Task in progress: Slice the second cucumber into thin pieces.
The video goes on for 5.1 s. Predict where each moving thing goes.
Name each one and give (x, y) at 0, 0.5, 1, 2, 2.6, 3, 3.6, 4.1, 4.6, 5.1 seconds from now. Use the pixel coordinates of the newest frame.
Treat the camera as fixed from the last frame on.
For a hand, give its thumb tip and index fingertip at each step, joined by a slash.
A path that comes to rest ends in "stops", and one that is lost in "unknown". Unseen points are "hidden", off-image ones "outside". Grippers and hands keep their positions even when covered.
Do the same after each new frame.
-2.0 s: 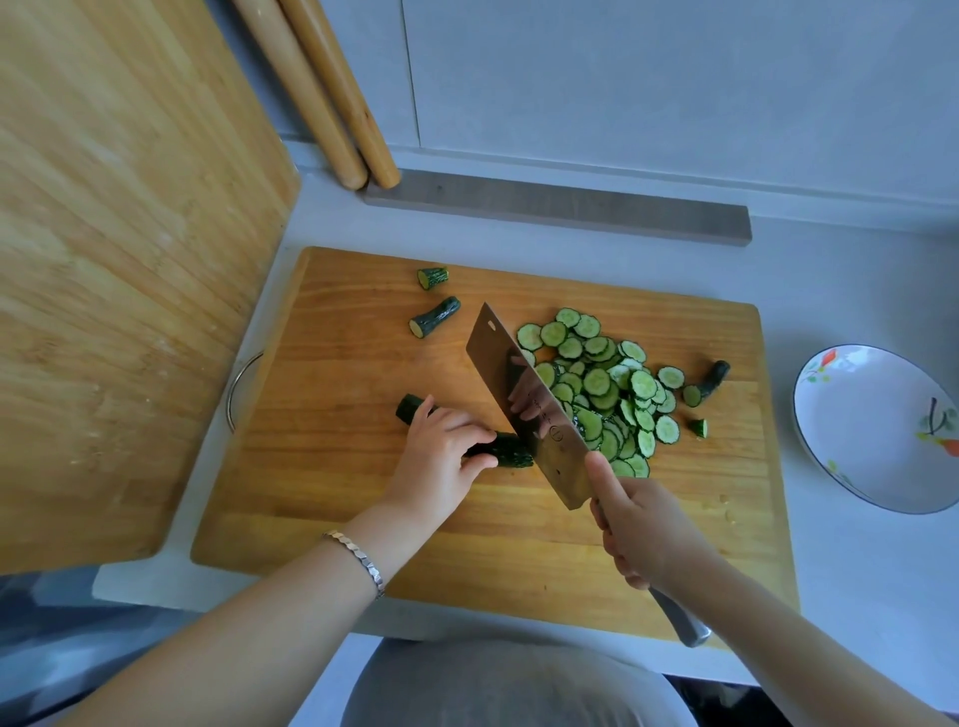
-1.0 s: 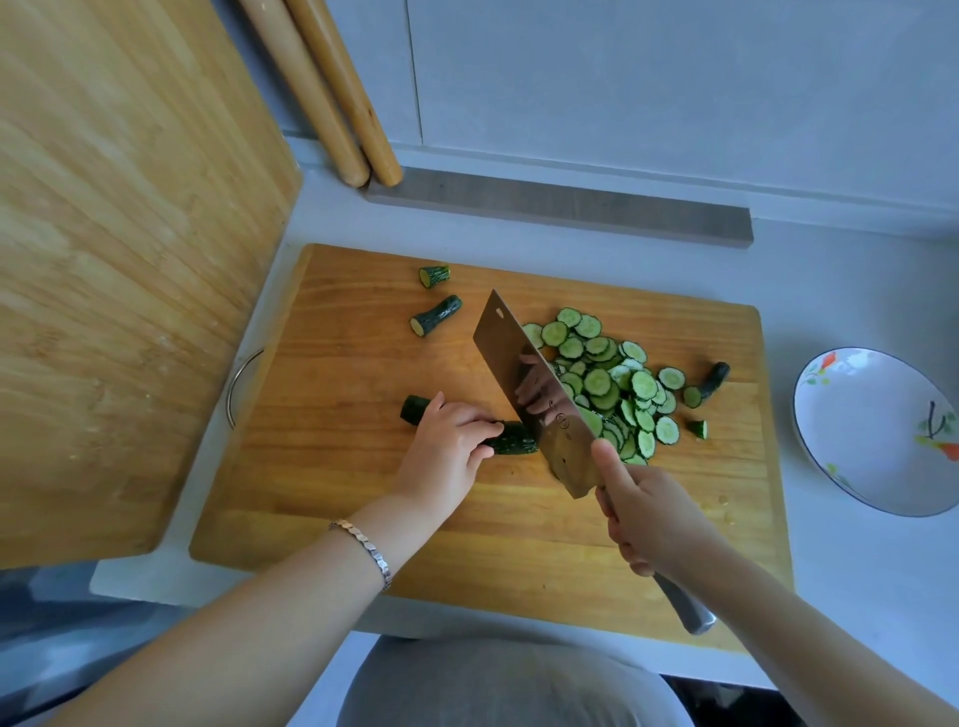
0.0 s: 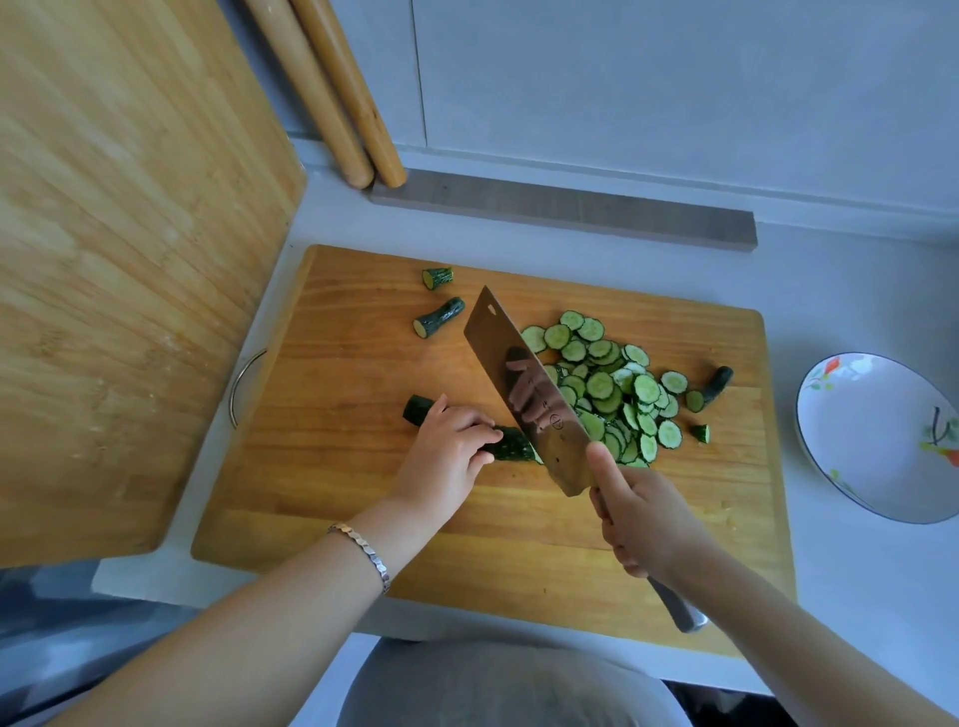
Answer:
steel cleaver: (530, 394) (510, 405) (529, 395) (538, 402) (535, 404) (521, 406) (545, 393) (528, 399) stops
right hand: (583, 443)/(607, 510) (545, 452)/(556, 509) (575, 444)/(596, 511) (584, 448)/(605, 516) (583, 456)/(604, 525) (567, 454)/(590, 525) (591, 438)/(604, 507) (572, 446)/(587, 515) (565, 439)/(573, 503) (571, 443)/(583, 514)

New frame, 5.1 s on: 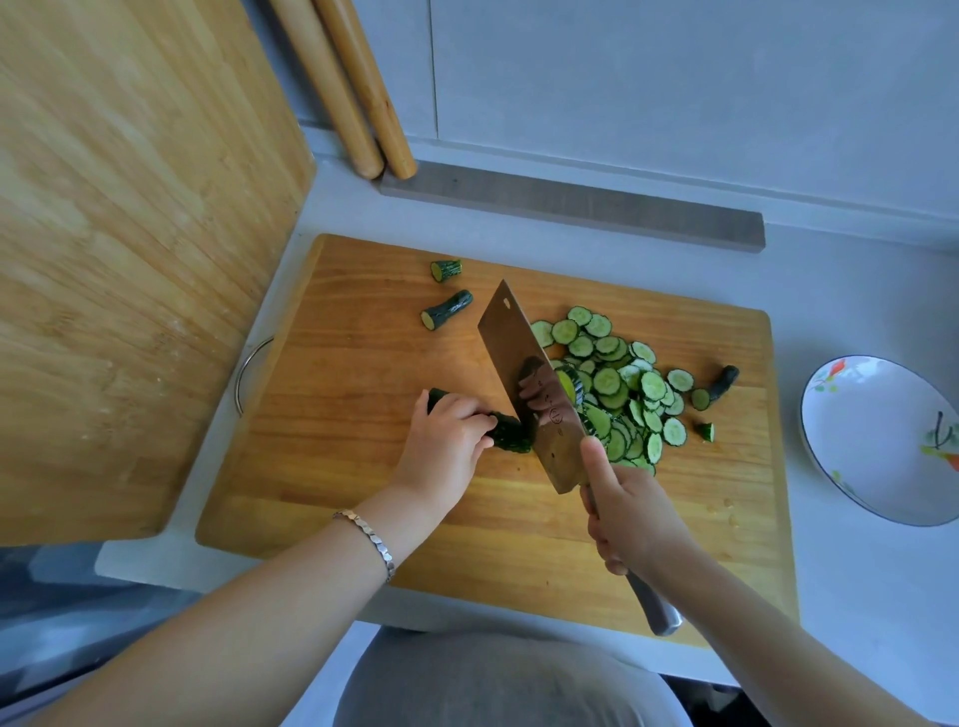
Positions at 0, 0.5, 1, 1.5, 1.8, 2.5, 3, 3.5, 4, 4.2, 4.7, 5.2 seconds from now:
steel cleaver: (535, 390) (525, 386) (542, 384) (542, 386) (536, 390) (536, 377) (514, 388) (537, 381) (523, 385) (515, 383) (559, 380) (553, 395)
dark green cucumber: (479, 421) (479, 421) (487, 422) (487, 422) (486, 423) (483, 421) (480, 420) (482, 422) (478, 421) (478, 420) (478, 423) (461, 405)
left hand: (478, 446)/(487, 425) (472, 440)/(488, 420) (481, 441)/(495, 422) (479, 442)/(493, 422) (479, 443)/(494, 425) (480, 442)/(489, 423) (477, 441)/(491, 424) (474, 439)/(490, 421) (475, 441)/(492, 424) (475, 442)/(493, 426) (483, 437)/(493, 420) (619, 423)/(642, 395)
right hand: (580, 437)/(590, 508) (560, 434)/(567, 496) (586, 432)/(601, 499) (589, 435)/(601, 506) (580, 436)/(588, 506) (585, 427)/(594, 499) (545, 429)/(560, 490) (580, 431)/(588, 502) (565, 436)/(577, 504) (552, 430)/(568, 492) (602, 420)/(601, 491) (606, 440)/(661, 477)

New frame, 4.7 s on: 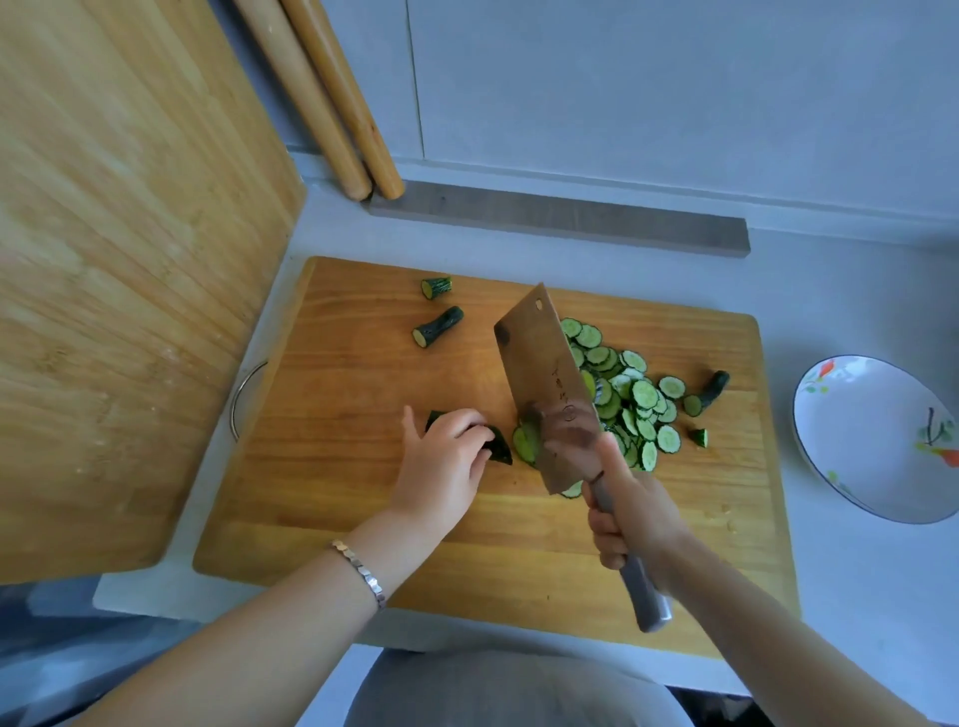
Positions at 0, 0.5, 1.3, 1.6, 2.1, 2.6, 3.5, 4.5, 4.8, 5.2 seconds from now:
steel cleaver: (550, 393) (544, 408) (594, 446) (596, 441) (571, 450) (575, 373) (500, 414) (522, 401) (518, 407) (502, 405)
dark green cucumber: (472, 438) (454, 422) (454, 422) (462, 425) (477, 430) (491, 435) (412, 419) (493, 442) stops
left hand: (478, 452)/(487, 434) (610, 434)/(633, 404) (572, 407)/(587, 356) (629, 397)/(642, 332) (609, 366)/(633, 341) (498, 420)/(492, 391) (396, 439)/(407, 411) (468, 478)/(482, 447) stops
right hand: (594, 431)/(595, 502) (598, 451)/(654, 486) (682, 478)/(740, 511) (685, 470)/(741, 496) (660, 476)/(704, 498) (614, 442)/(636, 502) (532, 454)/(538, 520) (570, 445)/(588, 518) (562, 452)/(588, 517) (538, 452)/(559, 510)

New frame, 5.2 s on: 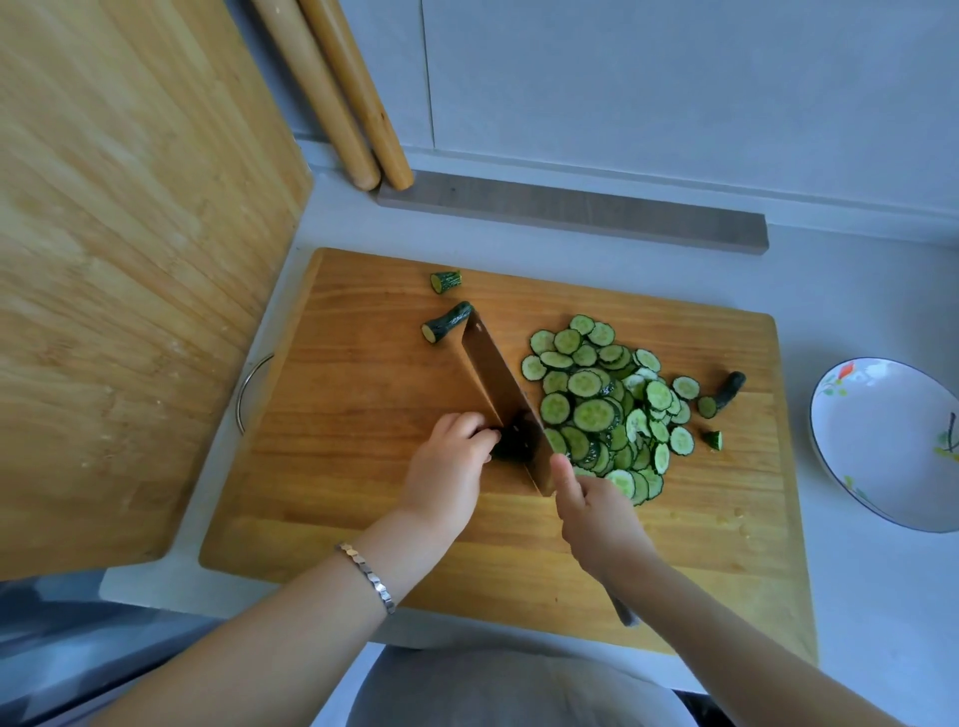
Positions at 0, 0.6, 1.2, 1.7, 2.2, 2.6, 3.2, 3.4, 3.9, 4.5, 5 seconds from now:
steel cleaver: (512, 405) (522, 406) (509, 408) (522, 405) (509, 411) (539, 398) (509, 413) (523, 406) (517, 402) (532, 398) (504, 405)
left hand: (469, 475)/(489, 446) (473, 474)/(486, 448) (466, 465)/(488, 438) (472, 464)/(482, 441) stops
right hand: (549, 454)/(570, 514) (570, 454)/(591, 524) (550, 452)/(571, 512) (572, 455)/(591, 522) (549, 454)/(571, 510) (584, 447)/(602, 512) (549, 455)/(574, 513) (565, 451)/(576, 514) (567, 449)/(589, 514) (575, 445)/(593, 511) (546, 452)/(568, 510)

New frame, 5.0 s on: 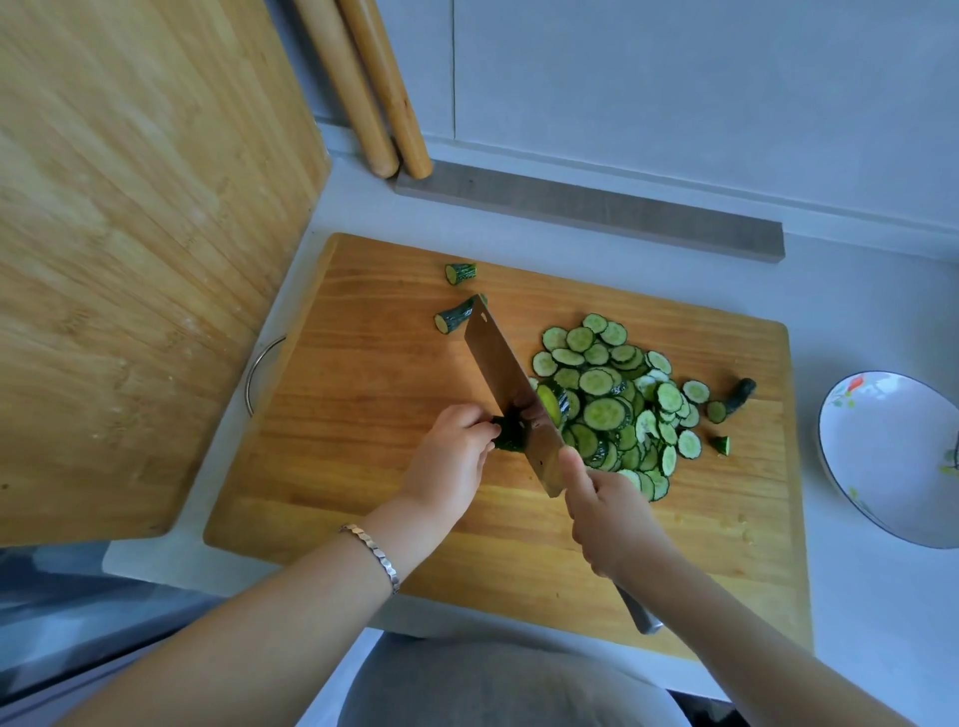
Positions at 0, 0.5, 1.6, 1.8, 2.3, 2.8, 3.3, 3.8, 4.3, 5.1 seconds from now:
steel cleaver: (517, 399) (540, 385) (537, 385) (527, 387) (529, 397) (533, 392) (510, 401) (532, 392) (523, 391) (535, 383)
left hand: (481, 453)/(493, 438) (481, 453)/(493, 431) (483, 450)/(491, 431) (484, 454)/(493, 436) (479, 438)/(490, 423) (490, 435)/(493, 417) (483, 454)/(492, 440) (485, 438)/(495, 421) (483, 445)/(494, 429) (497, 437)/(496, 421)
right hand: (557, 448)/(576, 507) (585, 440)/(599, 505) (582, 439)/(596, 503) (573, 440)/(590, 503) (568, 447)/(581, 509) (579, 443)/(596, 510) (545, 448)/(562, 506) (577, 441)/(588, 507) (568, 441)/(583, 508) (572, 433)/(581, 497)

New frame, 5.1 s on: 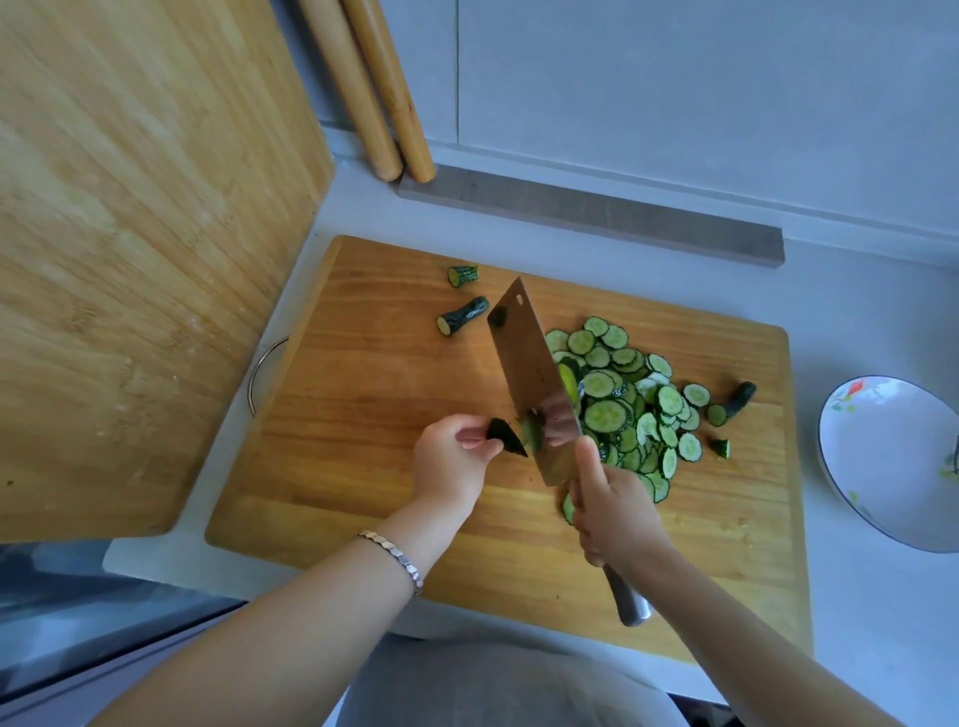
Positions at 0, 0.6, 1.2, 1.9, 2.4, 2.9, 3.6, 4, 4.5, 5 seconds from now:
steel cleaver: (536, 385) (526, 395) (516, 393) (523, 387) (510, 392) (534, 389) (535, 402) (525, 394) (542, 391) (542, 406)
left hand: (498, 439)/(497, 423) (503, 429)/(502, 425) (505, 436)/(503, 427) (502, 432)/(504, 430) (500, 433)/(504, 428) (503, 430)/(510, 428) (505, 429)/(512, 427) (507, 427)/(511, 424) (511, 427)/(516, 430) (510, 428)/(517, 432)
right hand: (574, 435)/(582, 499) (567, 444)/(589, 508) (558, 441)/(588, 502) (570, 431)/(595, 496) (547, 433)/(570, 490) (579, 440)/(594, 505) (577, 448)/(597, 514) (560, 442)/(566, 504) (584, 438)/(596, 505) (585, 453)/(598, 516)

